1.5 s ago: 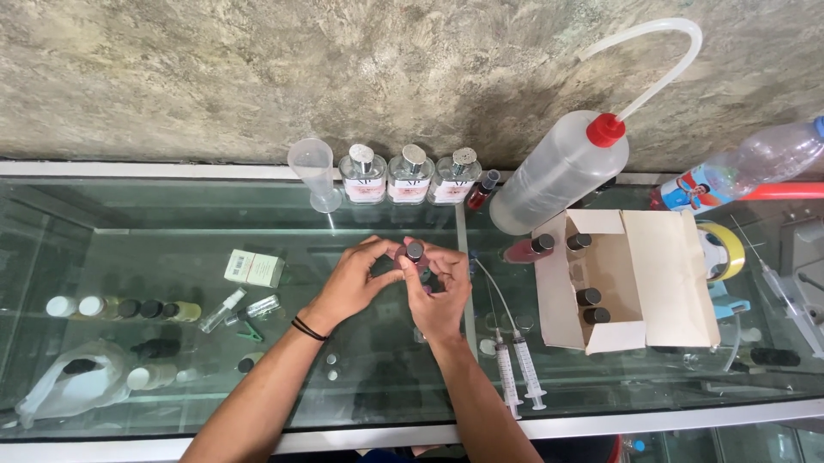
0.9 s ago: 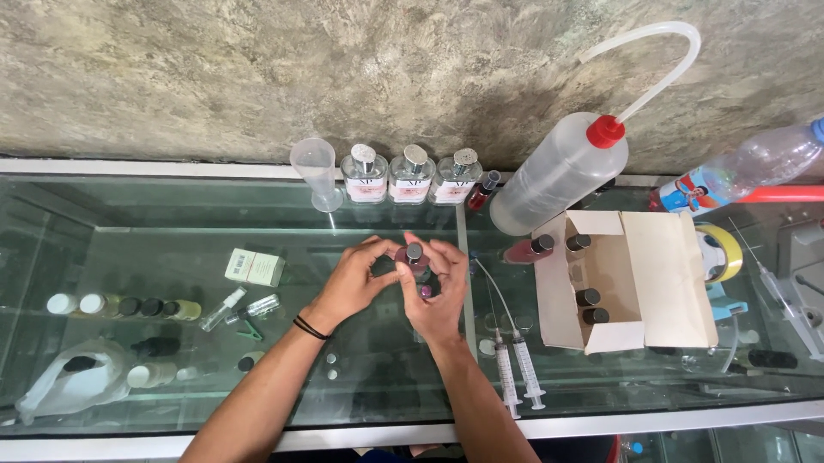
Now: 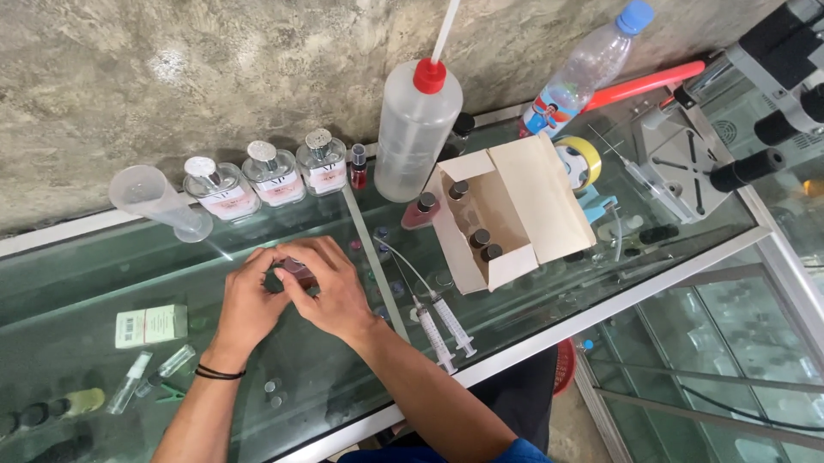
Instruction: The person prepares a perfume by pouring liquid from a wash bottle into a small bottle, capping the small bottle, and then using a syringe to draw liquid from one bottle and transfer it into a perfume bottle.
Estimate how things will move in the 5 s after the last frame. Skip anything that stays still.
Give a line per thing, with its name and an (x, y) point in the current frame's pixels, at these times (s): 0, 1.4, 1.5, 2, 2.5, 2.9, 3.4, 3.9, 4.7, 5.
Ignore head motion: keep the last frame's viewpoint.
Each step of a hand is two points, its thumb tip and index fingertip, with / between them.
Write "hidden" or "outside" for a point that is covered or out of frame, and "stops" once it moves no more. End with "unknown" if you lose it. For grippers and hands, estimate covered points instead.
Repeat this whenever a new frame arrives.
small pink bottle with black cap: (288, 274) (417, 217) stops
syringe with long flexible tube: (452, 324) (452, 324) (452, 324) (452, 324) (452, 324) (452, 324) (452, 324) (433, 322) (441, 308) (441, 308)
left hand: (296, 280)/(293, 262) (324, 297)/(300, 261) (323, 296)/(299, 262) (324, 297)/(300, 263) (323, 295)/(296, 268) (322, 295)/(295, 268) (320, 294)/(293, 268) (319, 296)/(290, 267) (300, 278)/(284, 267) (256, 253)/(269, 251)
right hand: (282, 268)/(276, 249) (416, 228)/(420, 219) (416, 225)/(419, 219) (420, 226)/(425, 209) (451, 285)/(557, 256) (466, 265)/(565, 241) (474, 280)/(582, 258) (422, 320)/(421, 297) (347, 316)/(356, 290) (275, 270)/(269, 263)

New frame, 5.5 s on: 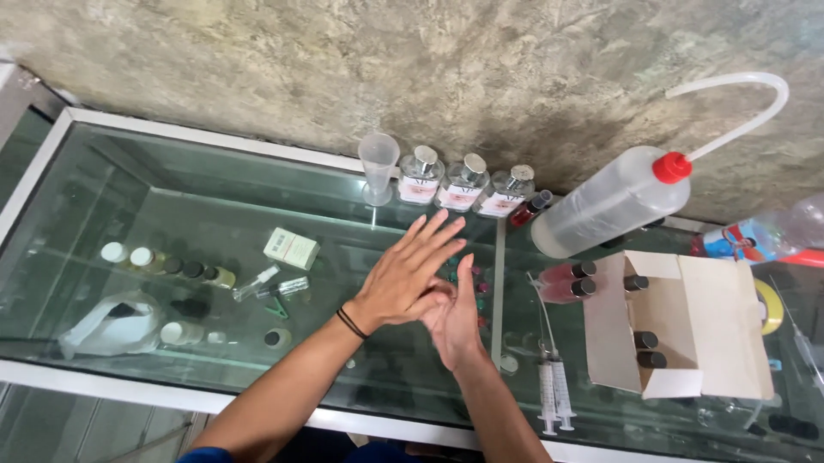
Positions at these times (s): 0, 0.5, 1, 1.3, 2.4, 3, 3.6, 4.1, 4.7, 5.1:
glass perfume bottle with silver cap: (420, 177) (420, 177) (420, 177) (420, 177) (422, 182) (410, 277) (407, 259) (449, 262) (448, 241) (434, 240)
left hand: (449, 305)/(463, 240) (388, 193)/(370, 160) (382, 192)/(365, 165) (401, 205)/(321, 128) (418, 196)/(424, 142) (399, 256)/(418, 230) (386, 211)/(419, 217) (442, 282)/(442, 221) (425, 254)/(436, 229) (424, 261)/(426, 228)
right hand: (470, 255)/(404, 269) (412, 264)/(400, 283) (408, 268)/(402, 289) (407, 269)/(401, 290) (411, 268)/(407, 286) (457, 255)/(425, 269) (391, 306)/(448, 248) (486, 259)/(460, 250) (452, 259)/(449, 253) (432, 262)/(449, 241)

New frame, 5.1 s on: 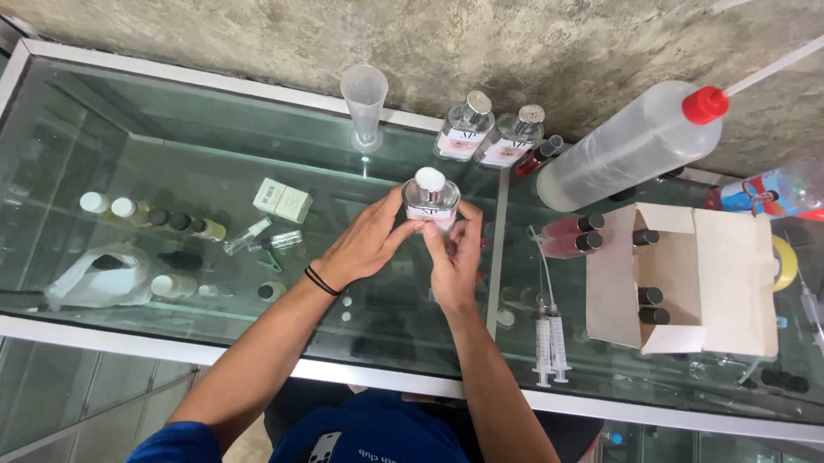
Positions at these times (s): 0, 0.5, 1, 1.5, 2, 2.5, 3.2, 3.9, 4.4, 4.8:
glass perfume bottle with silver cap: (431, 202) (440, 206) (440, 209) (436, 211) (440, 217) (435, 221) (412, 211) stops
syringe with long flexible tube: (558, 345) (558, 345) (558, 345) (558, 345) (560, 346) (574, 347) (464, 270) (459, 295) (466, 263) (464, 250)
left hand: (420, 225)/(423, 189) (426, 228)/(432, 192) (427, 228)/(431, 194) (425, 231)/(425, 197) (430, 237)/(427, 203) (424, 241)/(420, 210) (401, 230)/(399, 193) (470, 274)/(488, 304) (485, 236)/(496, 283) (471, 223)/(479, 272)
right hand: (429, 226)/(447, 202) (441, 223)/(459, 200) (441, 224)/(457, 202) (569, 320)/(583, 309) (559, 357)/(573, 345) (558, 356)/(574, 355) (466, 282)/(456, 271) (456, 323)/(461, 287) (438, 329)/(440, 316) (461, 331)/(440, 328)

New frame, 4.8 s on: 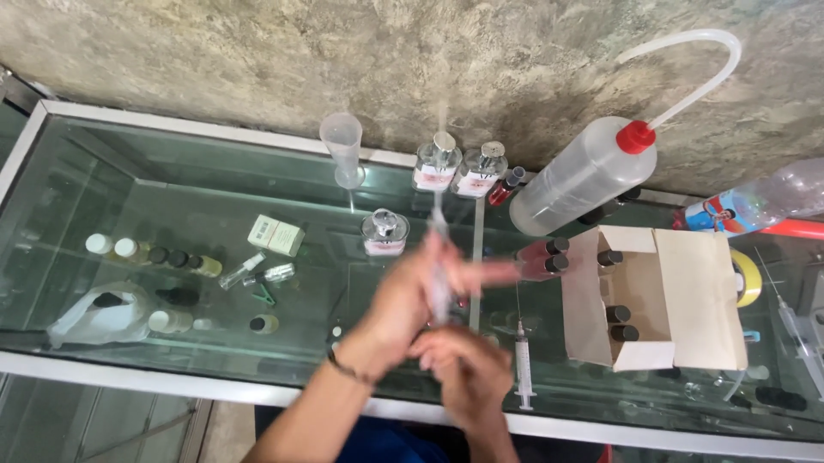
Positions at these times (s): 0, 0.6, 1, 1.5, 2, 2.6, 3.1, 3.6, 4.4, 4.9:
syringe with long flexible tube: (438, 268) (452, 262) (421, 226) (445, 247) (456, 249) (445, 256) (449, 255) (441, 255) (465, 243) (470, 249)
left hand: (442, 243)/(451, 287) (447, 241)/(461, 288) (429, 196)/(462, 242) (444, 200)/(435, 258) (456, 215)/(497, 262) (441, 208)/(451, 243) (445, 212)/(455, 248) (441, 202)/(452, 241) (462, 222)/(483, 268) (465, 223)/(512, 277)
right hand: (435, 342)/(418, 342) (449, 330)/(430, 331) (419, 324)/(408, 319) (439, 312)/(426, 306) (438, 314)/(428, 310) (443, 329)/(433, 324) (437, 340)/(432, 330) (440, 328)/(433, 314) (467, 304)/(451, 308) (466, 312)/(455, 304)

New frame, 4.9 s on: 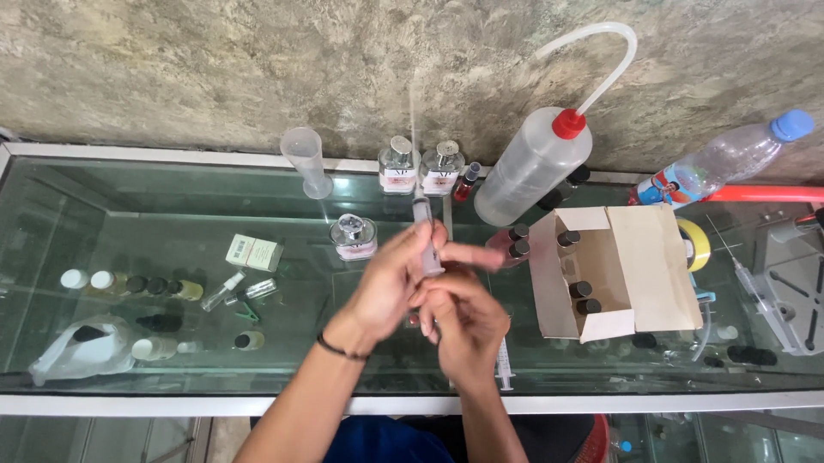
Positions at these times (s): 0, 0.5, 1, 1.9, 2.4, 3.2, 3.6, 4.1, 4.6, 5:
syringe with long flexible tube: (426, 235) (434, 235) (427, 237) (399, 236) (408, 261) (432, 257) (422, 248) (421, 250) (396, 246) (432, 258)
left hand: (420, 212)/(469, 259) (426, 215)/(438, 259) (419, 219)/(433, 248) (401, 219)/(443, 289) (398, 229)/(420, 261) (426, 245)/(448, 283) (418, 230)/(433, 264) (411, 227)/(463, 254) (401, 217)/(430, 264) (426, 235)/(481, 283)
right hand: (432, 298)/(420, 291) (436, 299)/(434, 299) (436, 306)/(433, 300) (436, 315)/(431, 310) (427, 331)/(418, 326) (444, 323)/(443, 315) (427, 331)/(431, 324) (426, 330)/(426, 326) (411, 333)/(405, 329) (440, 313)/(440, 309)

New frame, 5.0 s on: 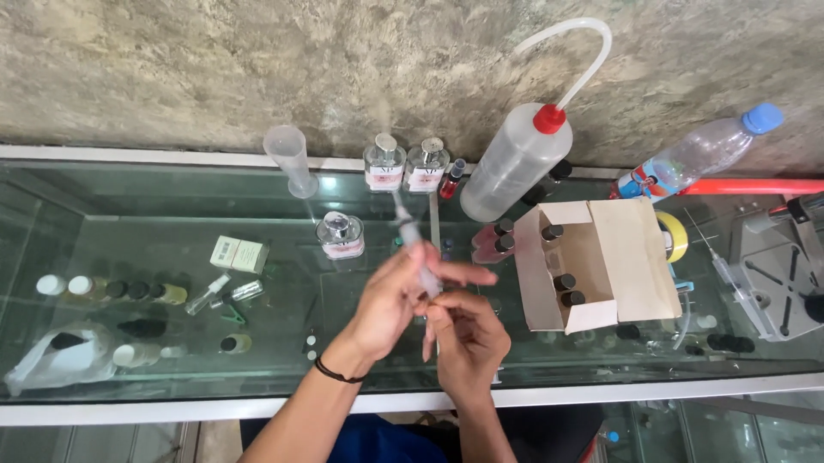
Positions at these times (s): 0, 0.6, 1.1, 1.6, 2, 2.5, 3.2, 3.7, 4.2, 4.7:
syringe with long flexible tube: (418, 257) (424, 259) (411, 260) (424, 265) (400, 258) (395, 251) (415, 235) (409, 246) (447, 286) (457, 301)
left hand: (411, 234)/(467, 281) (418, 243)/(444, 286) (408, 231)/(426, 277) (411, 246)/(446, 301) (400, 238)/(439, 283) (395, 220)/(419, 262) (379, 188)/(400, 228) (411, 237)/(430, 257) (431, 318)/(412, 263) (344, 307)/(334, 288)
right hand: (428, 312)/(428, 309) (431, 320)/(430, 318) (419, 335)/(419, 331) (419, 334)/(415, 339) (413, 330)/(411, 330) (417, 306)/(409, 305) (416, 289)/(412, 287) (437, 283)/(433, 277) (437, 290)/(442, 274) (441, 295)/(462, 274)

